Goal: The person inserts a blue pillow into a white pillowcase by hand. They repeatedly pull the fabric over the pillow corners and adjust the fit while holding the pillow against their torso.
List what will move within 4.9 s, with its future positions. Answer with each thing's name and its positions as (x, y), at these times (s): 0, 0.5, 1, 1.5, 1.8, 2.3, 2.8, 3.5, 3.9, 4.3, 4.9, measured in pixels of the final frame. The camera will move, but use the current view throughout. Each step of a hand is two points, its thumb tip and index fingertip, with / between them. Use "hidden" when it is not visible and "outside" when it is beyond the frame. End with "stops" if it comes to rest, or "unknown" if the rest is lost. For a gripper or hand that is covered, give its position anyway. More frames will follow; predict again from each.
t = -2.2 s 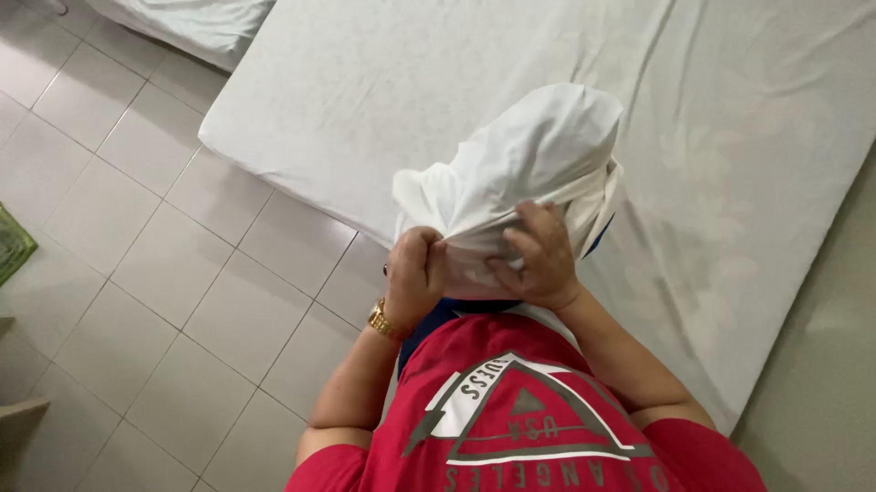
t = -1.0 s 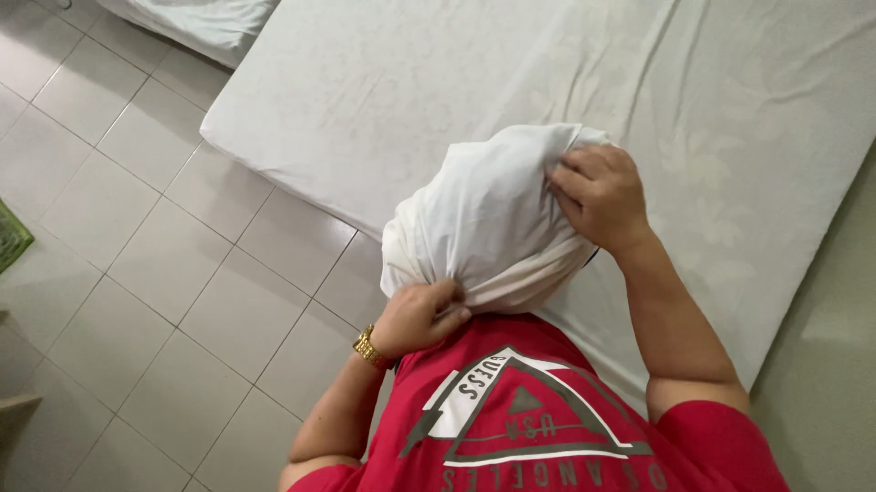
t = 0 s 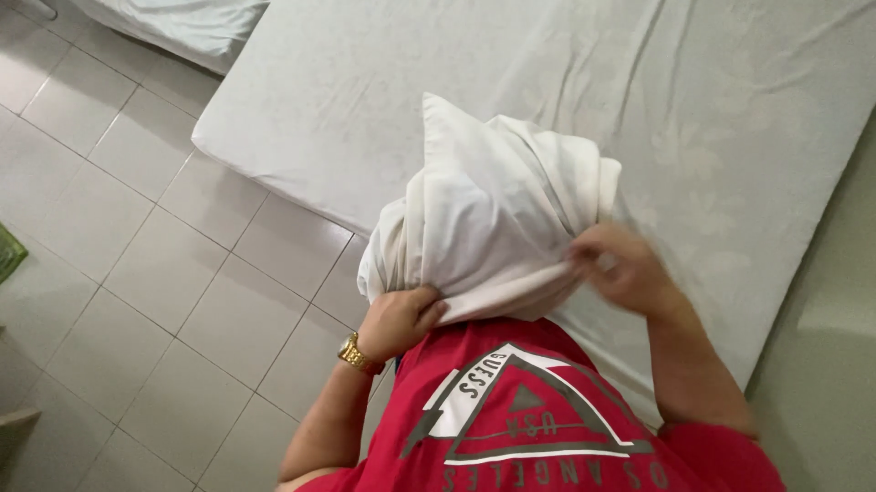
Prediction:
white pillowcase: (486, 212) (409, 216) (448, 199) (473, 171) (495, 154) (520, 203) (565, 214) (558, 209) (575, 227) (594, 189) (548, 215)
blue patterned pillow: hidden (526, 291) (502, 287) (479, 282) (489, 280) (468, 290) (449, 298) hidden hidden hidden hidden
left hand: (444, 307)/(437, 305) (491, 205)/(468, 189) (510, 231)/(495, 212) (416, 216)/(384, 183) (464, 239)/(461, 237) (487, 296)/(482, 286) (433, 259)/(424, 274) (461, 241)/(455, 226) (507, 257)/(509, 246) (478, 267)/(479, 245) (415, 313)/(428, 312)
right hand: (579, 259)/(580, 249) (521, 237)/(516, 221) (587, 248)/(602, 238) (541, 243)/(530, 223) (529, 209)/(528, 193) (546, 210)/(552, 203) (634, 189)/(638, 181) (580, 249)/(578, 216) (695, 167)/(704, 171) (737, 234)/(732, 217) (642, 200)/(645, 179)

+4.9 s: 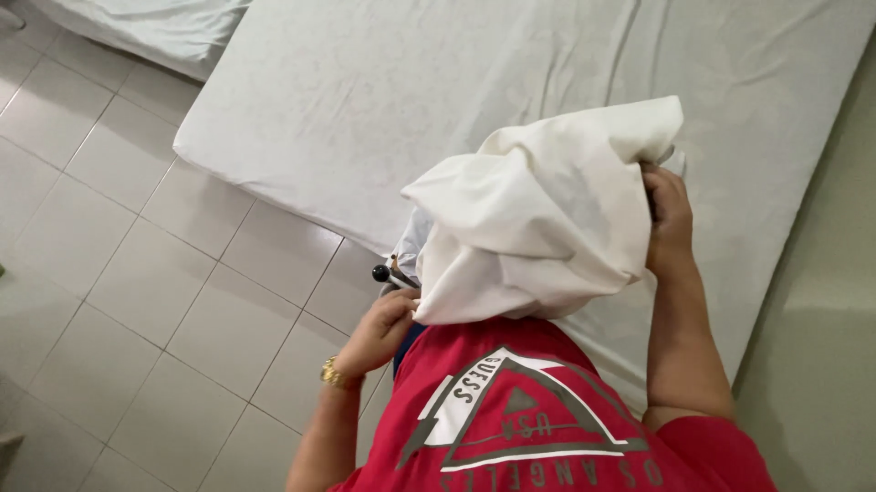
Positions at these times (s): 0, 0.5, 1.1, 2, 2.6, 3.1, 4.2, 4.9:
white pillowcase: (541, 212) (533, 189) (497, 195) (496, 200) (497, 204) (508, 189) (438, 289) (426, 306)
blue patterned pillow: hidden (469, 294) (488, 299) hidden hidden (465, 291) (570, 220) (553, 198)
left hand: (412, 316)/(425, 314) (445, 275)/(435, 253) (458, 299)/(466, 292) (410, 239)/(396, 225) (387, 246)/(389, 240) (405, 242)/(411, 229) (416, 253)/(427, 227) (449, 227)/(446, 234)
right hand: (632, 194)/(635, 172) (633, 171)/(645, 161) (591, 189)/(595, 181) (603, 178)/(602, 177) (616, 180)/(599, 174) (574, 188)/(564, 188) (490, 314)/(494, 310) (673, 194)/(681, 169)

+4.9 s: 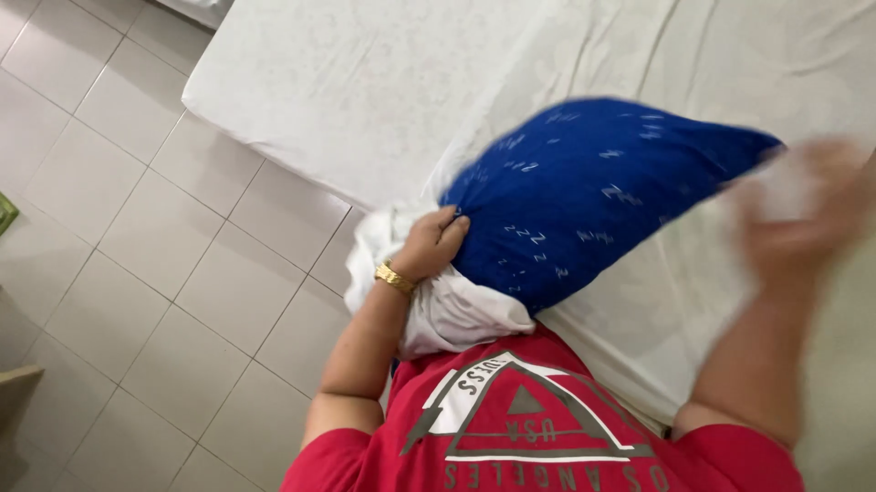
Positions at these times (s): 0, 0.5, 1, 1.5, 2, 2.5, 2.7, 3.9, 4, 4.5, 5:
white pillowcase: (431, 298) (421, 164) (418, 143) (424, 159) (375, 163) (384, 203) (395, 204) (479, 170) (484, 174) (463, 186) (497, 236)
blue patterned pillow: (575, 198) (606, 216) (575, 259) (641, 256) (646, 266) (627, 265) (631, 267) (437, 273) (436, 278) (431, 280) hidden
left hand: (462, 219)/(457, 225) (524, 330)/(517, 323) (466, 228)/(457, 205) (529, 280)/(509, 261) (177, 139)/(180, 124) (512, 233)/(494, 210) (490, 238)/(487, 233) (540, 302)/(547, 297) (545, 311)/(557, 301) (537, 314)/(546, 301) (390, 192)/(377, 165)
right hand: (706, 210)/(720, 184) (633, 170)/(694, 56) (569, 175)/(563, 180) (590, 196)/(586, 186) (595, 221)/(596, 206) (542, 231)/(540, 220) (548, 233)/(548, 221) (595, 182)/(591, 169) (621, 143)/(598, 117) (531, 212)/(531, 190) (605, 297)/(596, 256)

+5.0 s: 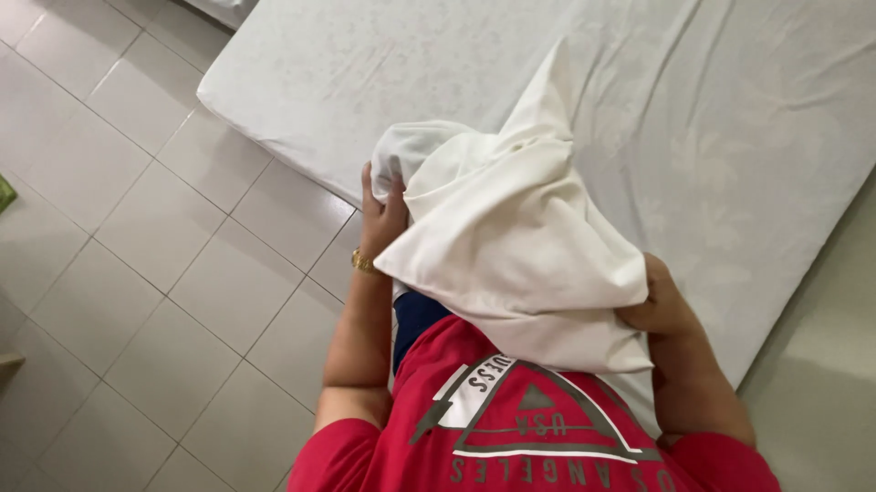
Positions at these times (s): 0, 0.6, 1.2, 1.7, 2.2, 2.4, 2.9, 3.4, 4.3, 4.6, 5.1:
white pillowcase: (509, 232) (567, 251) (585, 244) (577, 247) (580, 219) (560, 215) (572, 167) (590, 140) (598, 162) (582, 179) (616, 227)
blue patterned pillow: hidden hidden hidden hidden hidden hidden (484, 248) (509, 234) (463, 182) (465, 178) (469, 170)
left hand: (407, 184)/(395, 158) (414, 201)/(442, 189) (435, 221)/(429, 232) (482, 217)/(484, 214) (427, 137)/(423, 134) (397, 133)/(392, 139) (488, 195)/(495, 190) (507, 172)/(509, 166) (494, 241)/(495, 240) (451, 222)/(456, 218) (516, 199)/(502, 208)
right hand: (612, 297)/(605, 257) (804, 268)/(814, 261) (615, 274)/(617, 276) (581, 279)/(591, 283) (583, 256)/(588, 258) (579, 249)/(582, 261) (595, 191)/(601, 192) (617, 189)/(648, 164) (604, 184)/(626, 147) (610, 199)/(613, 190) (630, 252)/(649, 237)

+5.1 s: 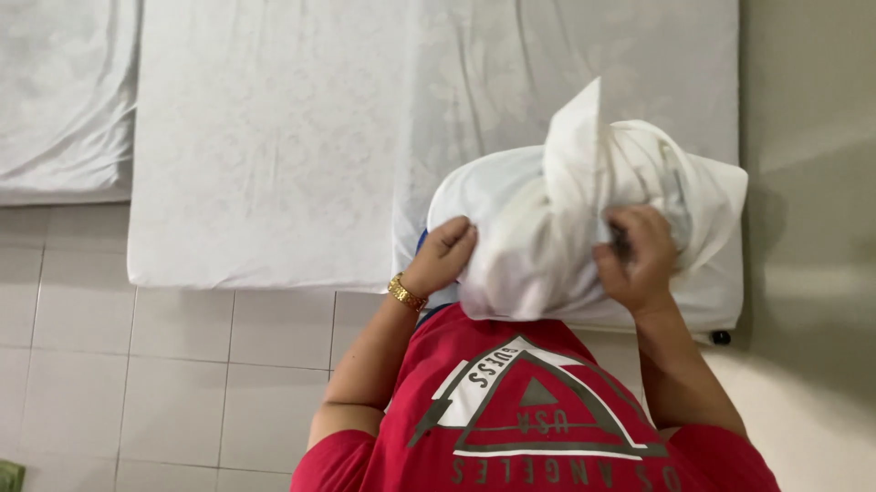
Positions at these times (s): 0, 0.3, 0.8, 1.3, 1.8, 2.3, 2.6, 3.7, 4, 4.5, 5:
white pillowcase: (575, 219) (597, 242) (591, 238) (588, 215) (599, 206) (577, 208) (568, 222) (529, 228) (529, 230) (560, 244) (527, 267)
blue patterned pillow: (422, 242) (444, 237) (451, 253) (459, 271) (477, 278) hidden hidden hidden hidden hidden hidden
left hand: (475, 236)/(469, 249) (497, 239)/(503, 250) (488, 259)/(487, 229) (445, 205)/(445, 203) (488, 227)/(493, 213) (433, 214)/(427, 218) (439, 206)/(433, 197) (414, 248)/(418, 228) (465, 290)/(477, 262) (452, 309)/(455, 304) (382, 252)/(389, 245)
right hand: (600, 239)/(608, 217) (615, 223)/(617, 219) (607, 316)/(602, 293) (617, 272)/(619, 261) (637, 251)/(639, 241) (615, 264)/(624, 273) (601, 281)/(604, 280) (627, 193)/(643, 166) (624, 174)/(629, 167) (683, 249)/(686, 232) (651, 187)/(650, 159)

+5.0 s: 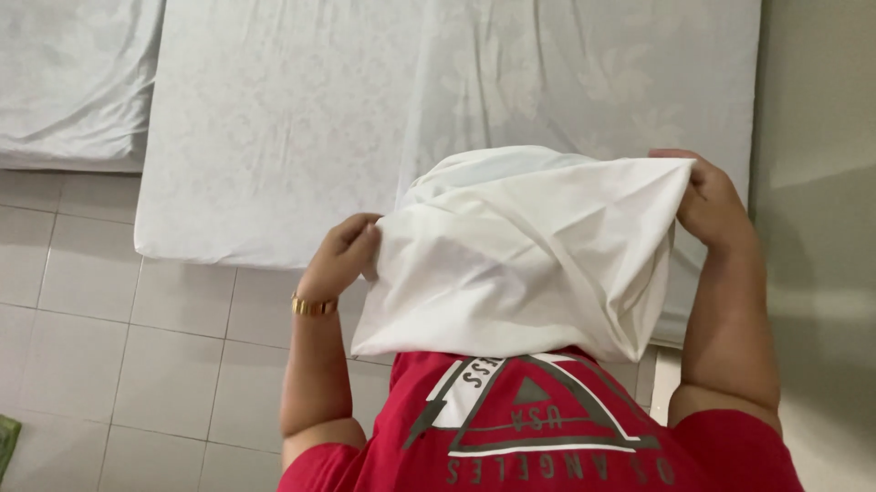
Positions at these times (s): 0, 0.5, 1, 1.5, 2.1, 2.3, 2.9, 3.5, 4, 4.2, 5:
white pillowcase: (520, 260) (558, 251) (542, 247) (543, 238) (518, 213) (536, 202) (567, 251) (565, 247) (564, 207) (527, 199) (503, 191)
left hand: (377, 234)/(385, 228) (440, 237)/(427, 239) (398, 196)/(418, 188) (432, 206)/(446, 196) (421, 181)/(422, 183) (441, 187)/(443, 185) (441, 160)/(436, 165) (427, 220)/(417, 231) (412, 198)/(423, 204) (408, 202)/(431, 194) (374, 200)/(392, 192)
right hand: (652, 189)/(653, 161) (705, 148)/(699, 149) (651, 203)/(650, 202) (562, 271)/(562, 229) (688, 232)/(697, 234) (542, 272)/(560, 260) (577, 324)/(564, 308) (675, 164)/(685, 146) (763, 113)/(789, 92) (621, 216)/(641, 170) (555, 245)/(572, 225)

